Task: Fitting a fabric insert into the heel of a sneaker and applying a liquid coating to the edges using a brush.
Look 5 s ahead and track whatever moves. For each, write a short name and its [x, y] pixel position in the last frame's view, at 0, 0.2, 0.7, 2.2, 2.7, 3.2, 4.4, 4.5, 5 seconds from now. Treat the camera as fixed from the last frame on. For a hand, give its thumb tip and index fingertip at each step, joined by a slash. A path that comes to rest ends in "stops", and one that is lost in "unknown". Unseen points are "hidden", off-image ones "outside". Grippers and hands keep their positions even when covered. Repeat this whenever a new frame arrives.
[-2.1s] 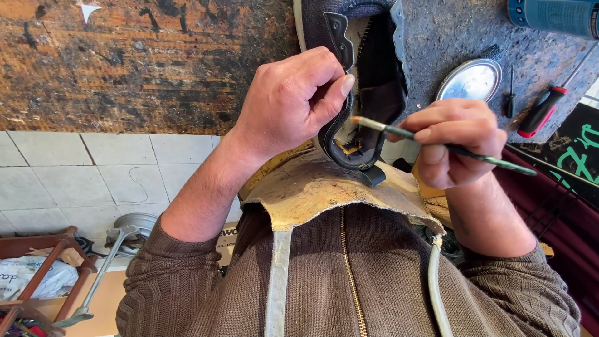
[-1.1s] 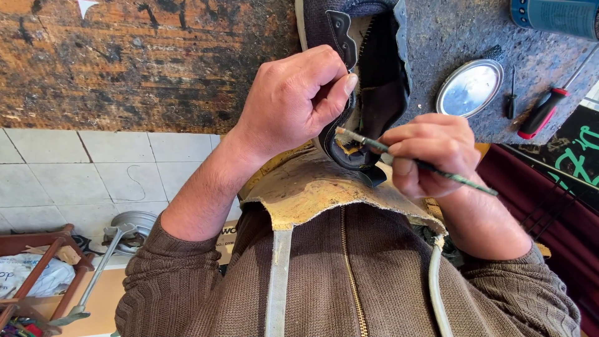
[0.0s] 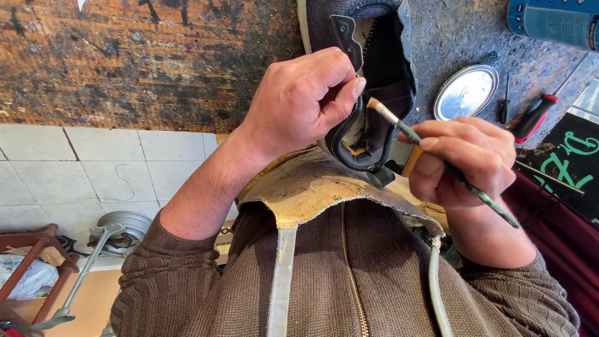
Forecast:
navy sneaker with white stripes and heel loop: [359, 51] [358, 53] [359, 53] outside outside outside [456, 24] [458, 25] [458, 31]
thin green-handled paintbrush: [444, 163] [413, 184] [445, 165] hidden hidden hidden [549, 244] [549, 245] [539, 243]
left hand: [358, 80]/[334, 93] [359, 79]/[336, 92] [296, 132]/[303, 117] [335, 169]/[303, 76] [337, 146]/[299, 78] [430, 171]/[371, 70] [463, 202]/[389, 55] [463, 198]/[394, 58] [461, 202]/[397, 70]
right hand: [427, 149]/[431, 143] [404, 171]/[395, 169] [380, 196]/[408, 179] unknown

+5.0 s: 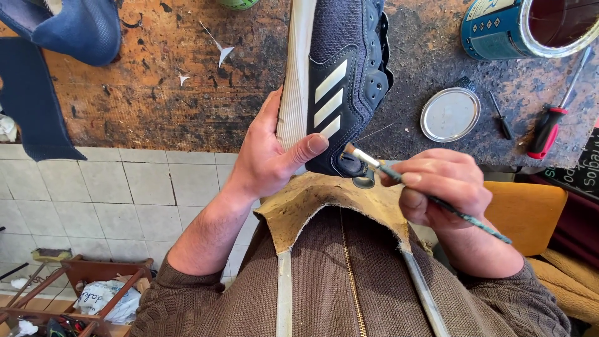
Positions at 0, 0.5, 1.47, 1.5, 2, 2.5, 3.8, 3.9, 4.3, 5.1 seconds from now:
navy sneaker with white stripes and heel loop: [338, 64] [338, 68] [347, 77] [347, 76] [344, 78] [347, 79] [348, 84] [347, 83] [345, 83] [317, 76]
thin green-handled paintbrush: [429, 194] [423, 198] [429, 195] [430, 195] [442, 182] [450, 177] [426, 199] [420, 208] [432, 211] [407, 142]
left hand: [319, 141]/[310, 88] [319, 143]/[310, 92] [333, 145]/[318, 114] [332, 145]/[318, 115] [318, 149]/[313, 100] [337, 147]/[319, 114] [335, 148]/[319, 119] [336, 148]/[318, 120] [334, 150]/[314, 115] [323, 166]/[275, 90]
right hand: [407, 191]/[403, 181] [408, 196]/[408, 180] [404, 186]/[404, 186] [405, 186]/[405, 185] [425, 180]/[419, 167] [432, 178]/[422, 165] [404, 199]/[399, 190] [394, 200]/[396, 198] [403, 200]/[402, 202] [345, 168]/[381, 142]

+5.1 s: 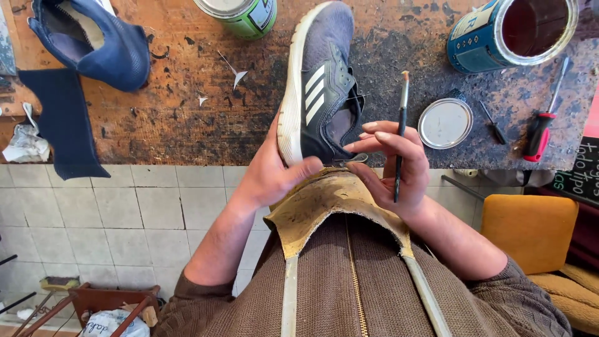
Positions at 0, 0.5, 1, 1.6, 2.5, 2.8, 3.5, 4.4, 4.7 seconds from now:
navy sneaker with white stripes and heel loop: [320, 88] [324, 88] [337, 76] [348, 64] [339, 51] [351, 32] [335, 41] [327, 31] [329, 31]
thin green-handled paintbrush: [401, 137] [419, 97] [558, 213] outside outside outside [544, 192] [390, 102] [392, 99]
left hand: [328, 163]/[284, 103] [319, 158]/[294, 124] [301, 143]/[303, 104] [301, 120]/[310, 88] [283, 107]/[304, 58] [301, 82]/[309, 29] [271, 58]/[305, 47] stops
right hand: [348, 165]/[377, 137] [389, 135]/[396, 90] [566, 215]/[554, 203] outside outside outside [545, 185]/[525, 204] [369, 102]/[366, 99] [372, 95]/[369, 93]

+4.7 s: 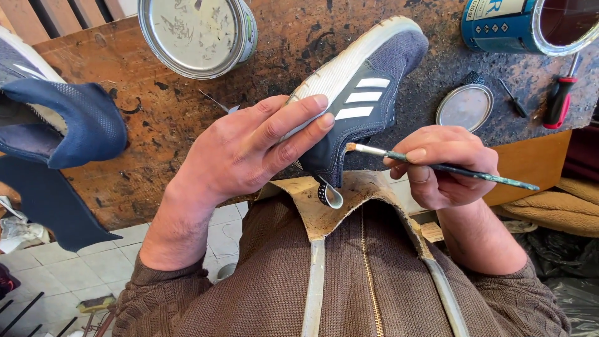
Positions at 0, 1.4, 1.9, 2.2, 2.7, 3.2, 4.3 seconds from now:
thin green-handled paintbrush: [442, 167] [440, 185] [439, 193] [440, 194] [446, 189] [447, 189] [450, 192]
left hand: [291, 139]/[326, 121] [295, 139]/[327, 124] [294, 137]/[326, 127] [295, 140]/[328, 128] stops
right hand: [415, 160]/[411, 157] [408, 177]/[403, 170] [406, 181]/[408, 172] [408, 184]/[407, 174] [411, 177]/[410, 167] [416, 180]/[415, 169] [416, 186]/[414, 180]

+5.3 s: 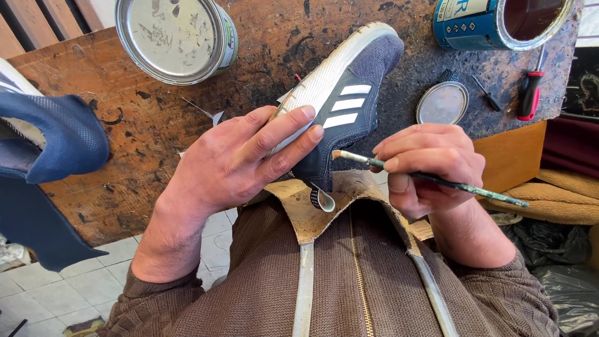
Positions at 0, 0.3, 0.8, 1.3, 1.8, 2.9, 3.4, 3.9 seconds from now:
navy sneaker with white stripes and heel loop: [340, 105] [339, 104] [339, 104] [339, 103] [339, 101] [342, 140] [342, 138] [355, 138]
thin green-handled paintbrush: [431, 179] [426, 184] [434, 171] [436, 182] [448, 183] [414, 131] [412, 133] [450, 137]
left hand: [281, 145]/[316, 133] [282, 146]/[316, 133] [283, 145]/[316, 133] [282, 145]/[314, 132] [277, 145]/[313, 129] [334, 194]/[291, 85] [307, 159]/[302, 94] [321, 152]/[324, 106]
right hand: [396, 172]/[392, 165] [390, 179]/[388, 171] [398, 158]/[399, 156] [399, 172]/[402, 163] [421, 162]/[419, 164] [363, 162]/[399, 115] [362, 163]/[400, 117] [400, 161]/[439, 117]

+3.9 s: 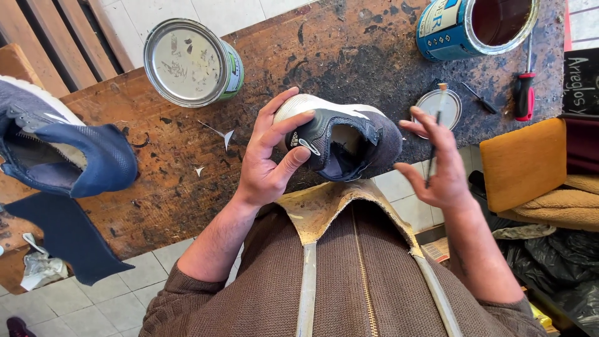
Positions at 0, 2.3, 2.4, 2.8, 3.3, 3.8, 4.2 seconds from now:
thin green-handled paintbrush: [435, 136] outside [558, 271] [457, 239] [447, 224] [452, 216] [453, 216]
left hand: [309, 153]/[310, 113] [340, 173]/[354, 128] [341, 175]/[355, 132] [344, 181]/[355, 139] [341, 181]/[353, 136] [339, 186]/[353, 139] [339, 190]/[353, 141]
right hand: [393, 163]/[422, 118] outside/[560, 228] [556, 274]/[538, 253] [437, 229]/[433, 224] [424, 217]/[423, 209] [429, 207]/[422, 201] [432, 209]/[422, 204]

